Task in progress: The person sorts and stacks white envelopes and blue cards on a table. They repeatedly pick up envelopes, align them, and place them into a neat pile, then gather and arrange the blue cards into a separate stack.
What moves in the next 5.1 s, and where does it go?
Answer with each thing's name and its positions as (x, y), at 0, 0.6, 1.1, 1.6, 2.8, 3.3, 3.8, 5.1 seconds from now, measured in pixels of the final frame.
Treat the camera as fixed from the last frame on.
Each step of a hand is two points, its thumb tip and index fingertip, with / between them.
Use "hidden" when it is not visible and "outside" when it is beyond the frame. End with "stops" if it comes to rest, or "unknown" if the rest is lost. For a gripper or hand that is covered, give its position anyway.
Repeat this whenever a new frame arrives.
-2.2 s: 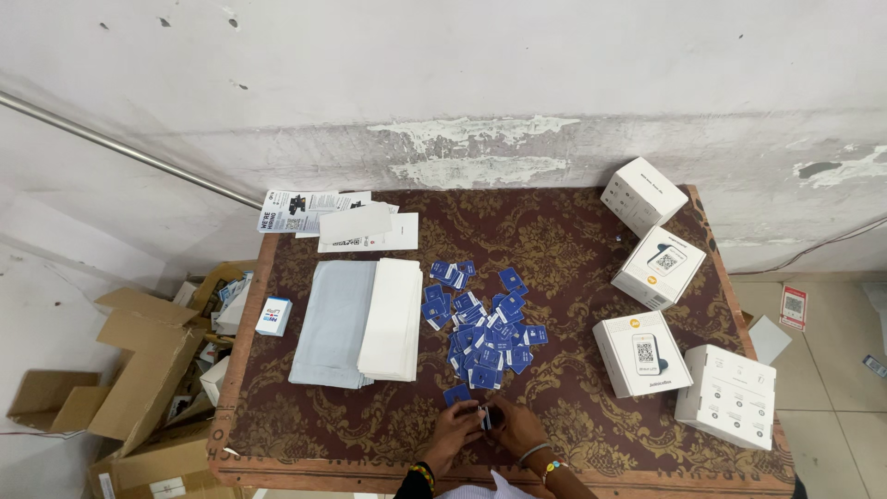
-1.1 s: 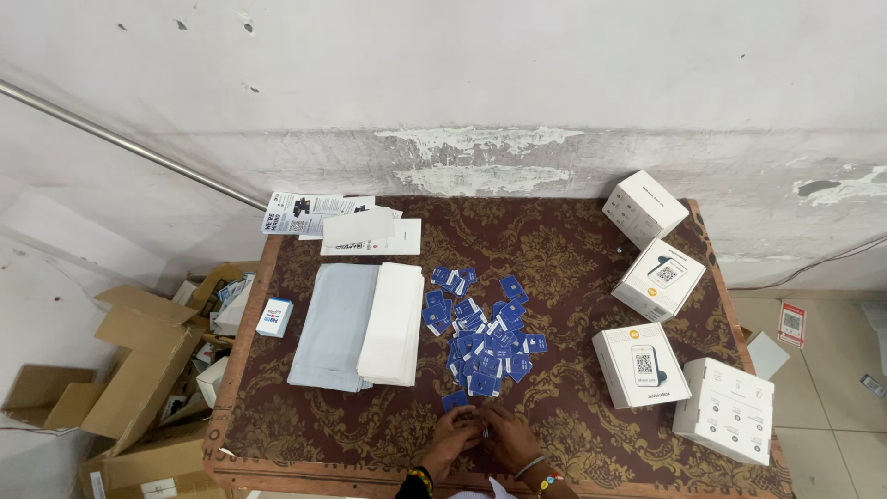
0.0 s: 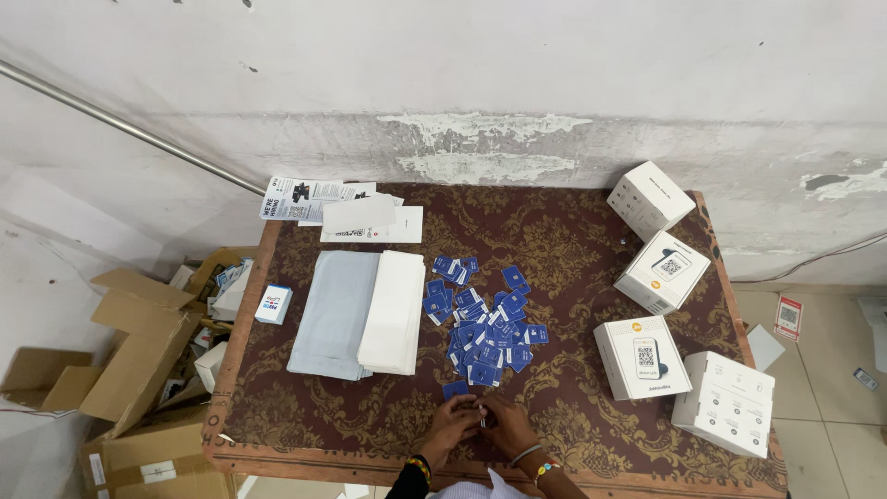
small stack of blue cards: (482, 414) (493, 406) (545, 353) (517, 404) (505, 409) (504, 417) (499, 420) (462, 395)
left hand: (484, 410)/(476, 400) (473, 405)/(475, 404) (474, 410)/(476, 408) (478, 410)/(481, 412) (488, 424)/(493, 407) (487, 419)/(494, 411) (483, 421)/(488, 412) (461, 409)/(454, 387)
right hand: (480, 430)/(478, 404) (481, 418)/(489, 395) (530, 358)/(552, 346) (514, 417)/(518, 387) (510, 419)/(513, 395) (513, 413)/(513, 409) (514, 422)/(513, 414) (476, 398)/(470, 381)

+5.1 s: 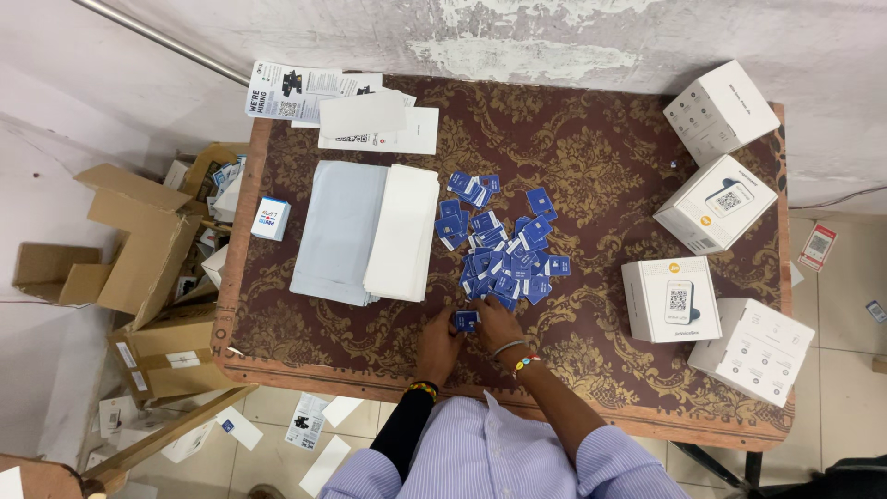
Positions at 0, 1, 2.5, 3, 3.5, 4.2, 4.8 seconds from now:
small stack of blue cards: (466, 320) (479, 342) (470, 330) (466, 329) (486, 312) stops
left hand: (463, 335)/(458, 313) (470, 345)/(470, 336) (480, 335)/(477, 321) (475, 336)/(468, 318) (497, 319)/(491, 303) (481, 316)/(485, 306) (481, 316)/(487, 309)
right hand: (479, 323)/(474, 306) (491, 342)/(488, 334) (516, 290)/(521, 257) (541, 286)/(540, 281) (495, 320)/(501, 309) (520, 296)/(522, 289) (494, 323)/(492, 306)

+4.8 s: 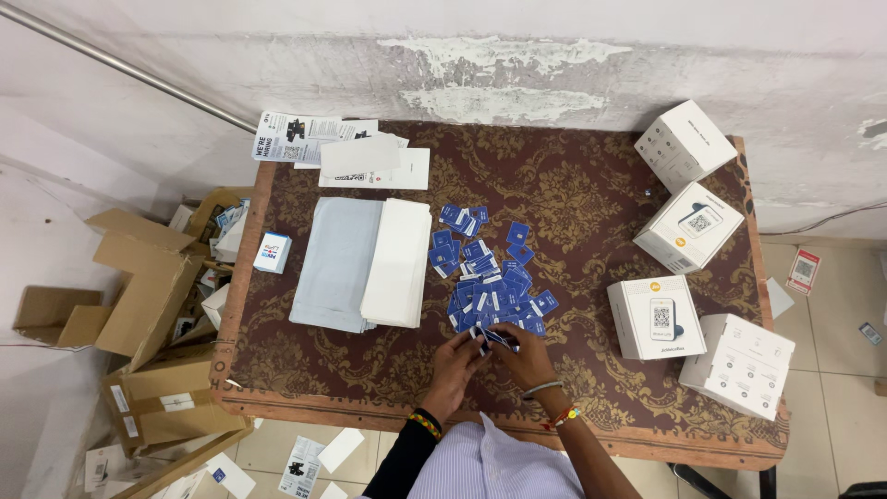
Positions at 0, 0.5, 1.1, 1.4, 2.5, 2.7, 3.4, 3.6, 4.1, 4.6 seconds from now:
left hand: (479, 339)/(485, 333) (482, 340)/(489, 338) (473, 336)/(484, 336) (472, 334)/(482, 333) (460, 328)/(472, 327) (472, 330)/(481, 327) (480, 334)/(479, 333) (486, 340)/(485, 333) (483, 337)/(483, 336) (474, 333)/(476, 327)
right hand: (492, 345)/(490, 329) (490, 356)/(483, 328) (493, 351)/(505, 327) (505, 346)/(512, 331) (520, 336)/(521, 332) (506, 339)/(508, 328) (507, 344)/(504, 344) (511, 345)/(506, 345) (508, 342)/(502, 346) (502, 341)/(501, 333)

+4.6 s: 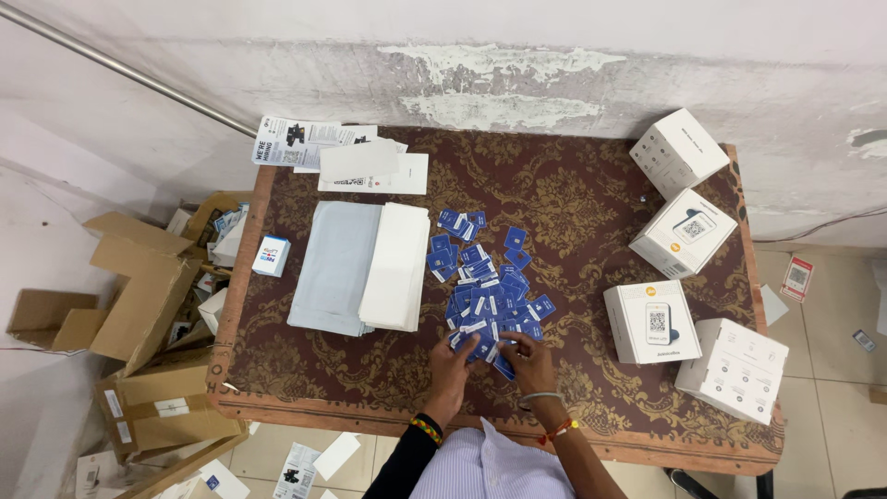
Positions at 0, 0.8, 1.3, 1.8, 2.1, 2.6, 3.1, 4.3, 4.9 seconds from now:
small stack of blue cards: (484, 344) (486, 355) (490, 351) (487, 343) (487, 350) (496, 350) (492, 357) (489, 351) (495, 362)
left hand: (473, 335)/(476, 330) (479, 339)/(486, 334) (473, 334)/(493, 326) (460, 329)/(490, 327) (467, 331)/(493, 328) (486, 343)/(500, 328) (469, 340)/(493, 337) (497, 347)/(495, 323) (494, 357)/(498, 338)
right hand: (501, 344)/(500, 336) (514, 350)/(512, 318) (496, 361)/(499, 335) (509, 346)/(513, 336) (493, 373)/(501, 328) (496, 370)/(496, 327) (494, 379)/(489, 335) (489, 377)/(493, 328) (493, 385)/(499, 344)

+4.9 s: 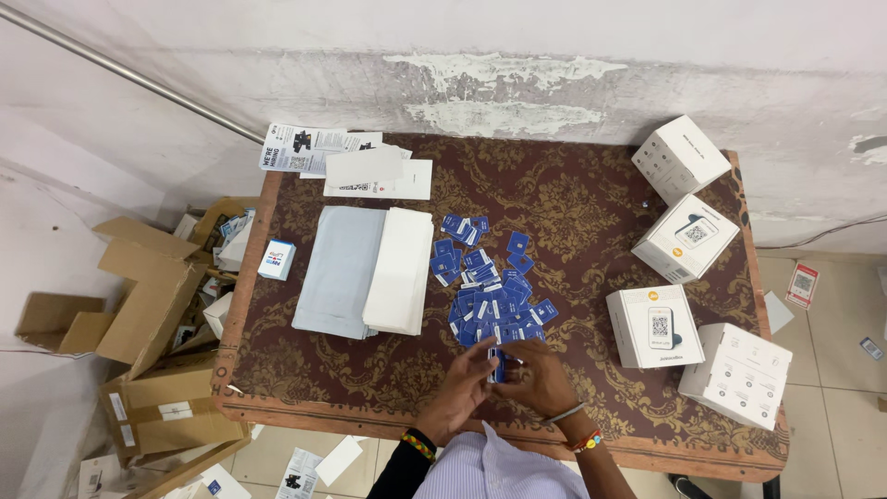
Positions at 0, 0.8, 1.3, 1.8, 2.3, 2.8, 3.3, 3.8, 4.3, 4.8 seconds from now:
small stack of blue cards: (495, 365) (472, 379) (469, 385) (440, 377) (443, 381) (451, 379) (452, 378) (454, 379) (462, 362) (478, 355)
left hand: (494, 360)/(499, 341) (480, 375)/(480, 353) (468, 386)/(470, 372) (450, 390)/(436, 365) (449, 387)/(439, 365) (454, 389)/(441, 367) (453, 389)/(443, 365) (455, 390)/(444, 366) (466, 376)/(453, 342) (483, 376)/(471, 336)
right hand: (493, 388)/(499, 347) (478, 399)/(467, 358) (478, 406)/(466, 364) (454, 392)/(441, 356) (449, 378)/(449, 371) (453, 380)/(452, 370) (455, 380)/(456, 376) (456, 379)/(456, 376) (466, 368)/(463, 349) (483, 358)/(478, 350)

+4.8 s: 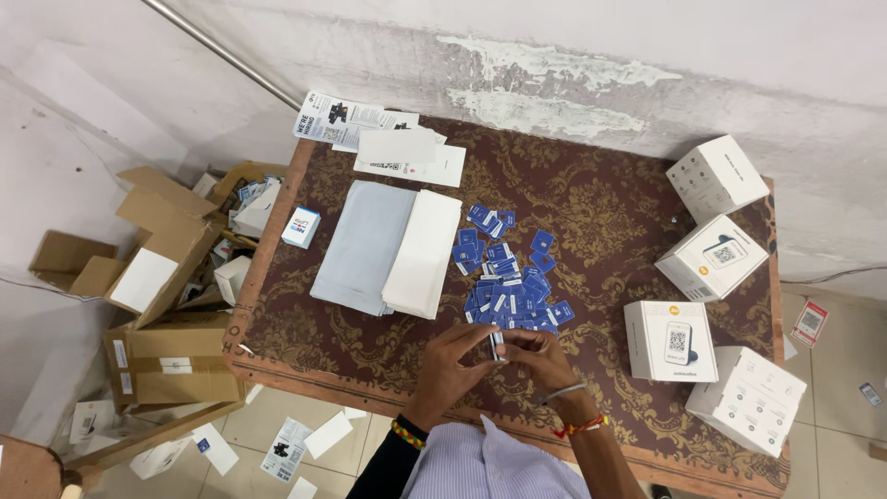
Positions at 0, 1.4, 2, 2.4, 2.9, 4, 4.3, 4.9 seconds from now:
small stack of blue cards: (496, 345) (497, 337) (506, 348) (503, 353) (506, 353) (474, 366) (452, 361) (453, 354)
left hand: (500, 365)/(494, 325) (485, 343)/(487, 326) (507, 359)/(506, 344) (497, 357)/(500, 345) (489, 353)/(498, 342) (451, 358)/(465, 351) (444, 363)/(450, 352) (443, 375)/(443, 335)
right hand: (499, 349)/(494, 341) (512, 333)/(504, 326) (514, 301)/(514, 336) (504, 304)/(512, 334) (502, 309)/(513, 336) (480, 335)/(476, 355) (462, 337)/(468, 359) (448, 353)/(459, 351)

